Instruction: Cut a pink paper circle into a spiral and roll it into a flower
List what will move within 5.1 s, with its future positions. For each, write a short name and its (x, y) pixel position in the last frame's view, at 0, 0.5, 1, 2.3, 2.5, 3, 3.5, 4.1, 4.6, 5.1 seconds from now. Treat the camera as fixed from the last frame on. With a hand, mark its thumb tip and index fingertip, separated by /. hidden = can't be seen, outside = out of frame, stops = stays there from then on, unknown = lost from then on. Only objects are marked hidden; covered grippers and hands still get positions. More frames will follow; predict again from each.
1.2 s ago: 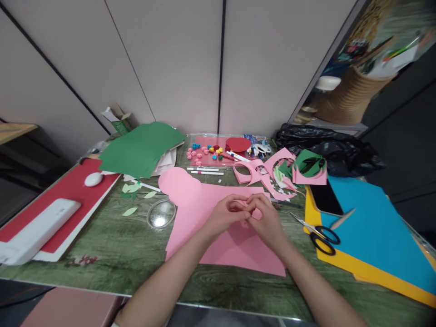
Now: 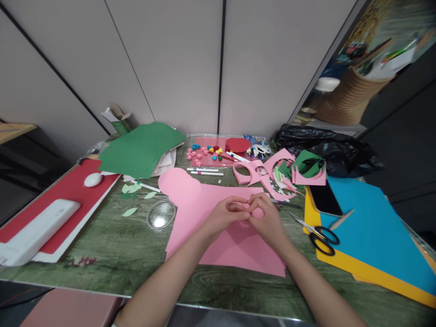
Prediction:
left hand: (252, 216)/(249, 203) (245, 209)/(243, 197) (246, 213)/(246, 200) (251, 218)/(251, 202) (247, 212)/(246, 198) (247, 212)/(246, 199) (250, 217)/(249, 201) (250, 214)/(247, 200) (244, 206)/(244, 197) (244, 205)/(242, 197)
right hand: (244, 212)/(249, 216) (246, 209)/(242, 206) (244, 213)/(237, 211) (245, 214)/(248, 215) (244, 211)/(245, 210) (244, 212)/(234, 207) (246, 211)/(247, 212) (246, 212)/(248, 213) (247, 209)/(244, 206) (248, 210)/(244, 206)

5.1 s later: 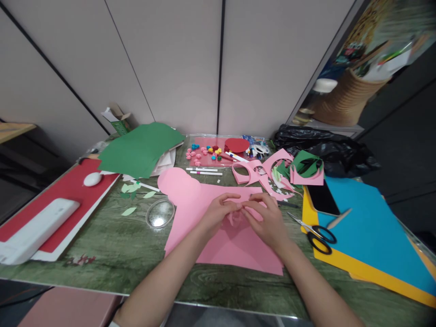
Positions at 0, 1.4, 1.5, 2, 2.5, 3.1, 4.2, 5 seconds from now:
pink paper spiral: (237, 213) (238, 213) (238, 214) (240, 212) (240, 214) (246, 214) (245, 213) (242, 212)
left hand: (242, 204)/(241, 197) (244, 207)/(243, 197) (243, 207)/(244, 197) (245, 209)/(243, 196) (248, 213)/(246, 198) (252, 220)/(250, 202) (250, 218)/(248, 198) (247, 212)/(245, 196)
right hand: (246, 210)/(242, 206) (243, 209)/(239, 206) (244, 209)/(242, 206) (243, 210)/(242, 208) (239, 213)/(235, 212) (242, 214)/(249, 217) (242, 213)/(244, 213) (242, 212)/(242, 209)

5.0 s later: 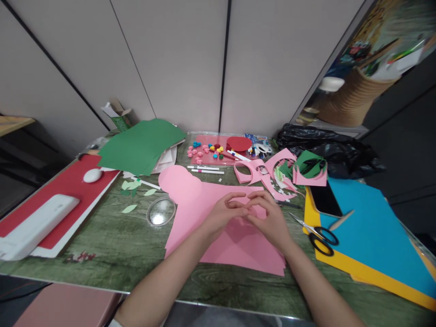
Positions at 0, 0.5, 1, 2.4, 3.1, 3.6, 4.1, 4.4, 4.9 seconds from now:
left hand: (250, 212)/(248, 196) (248, 212)/(246, 195) (251, 212)/(248, 196) (252, 212)/(249, 198) (250, 212)/(245, 198) (252, 221)/(253, 202) (255, 220)/(253, 201) (252, 215)/(250, 199) (250, 217)/(249, 200)
right hand: (244, 212)/(245, 209) (245, 212)/(236, 207) (247, 209)/(249, 209) (245, 210)/(245, 211) (244, 211)/(242, 208) (244, 214)/(241, 213) (246, 213)/(250, 215) (246, 213)/(247, 212) (244, 214)/(236, 211)

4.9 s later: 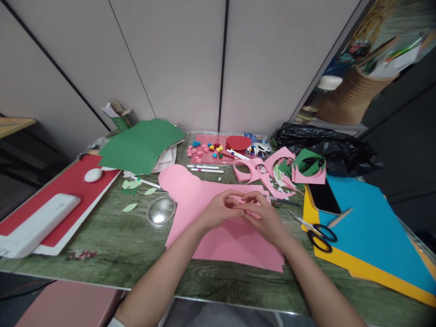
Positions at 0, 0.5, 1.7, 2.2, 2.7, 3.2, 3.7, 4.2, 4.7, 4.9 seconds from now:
right hand: (243, 212)/(234, 208) (244, 210)/(247, 211) (246, 208)/(237, 204) (245, 210)/(248, 211) (245, 208)/(243, 205) (243, 210)/(235, 206) (245, 207)/(242, 206) (244, 209)/(247, 209) (243, 210)/(234, 203) (244, 209)/(235, 202)

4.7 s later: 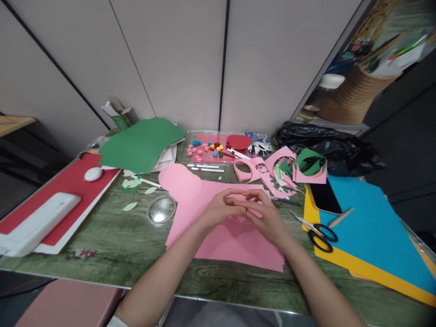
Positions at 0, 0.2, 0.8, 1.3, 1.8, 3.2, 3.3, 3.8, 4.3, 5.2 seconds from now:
right hand: (244, 210)/(235, 203) (244, 209)/(235, 202) (245, 209)/(248, 210) (246, 209)/(236, 202) (246, 207)/(243, 205) (244, 209)/(245, 208) (244, 209)/(247, 210) (245, 208)/(246, 205) (243, 209)/(235, 205) (244, 210)/(238, 205)

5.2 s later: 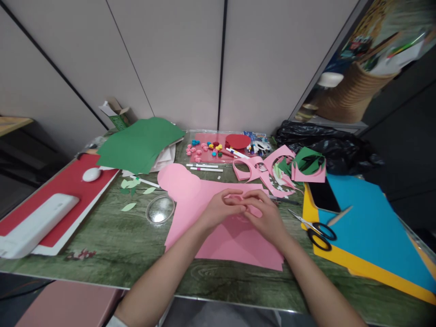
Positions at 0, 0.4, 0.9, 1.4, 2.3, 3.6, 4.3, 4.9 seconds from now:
left hand: (247, 208)/(244, 193) (251, 213)/(248, 196) (252, 213)/(250, 198) (249, 210)/(247, 197) (253, 214)/(251, 198) (253, 214)/(252, 199) (245, 212)/(247, 198) (252, 213)/(251, 196)
right hand: (242, 209)/(237, 204) (243, 208)/(240, 207) (242, 210)/(248, 212) (242, 210)/(238, 208) (242, 211)/(248, 212) (243, 209)/(247, 211) (242, 213)/(235, 207) (244, 208)/(246, 210)

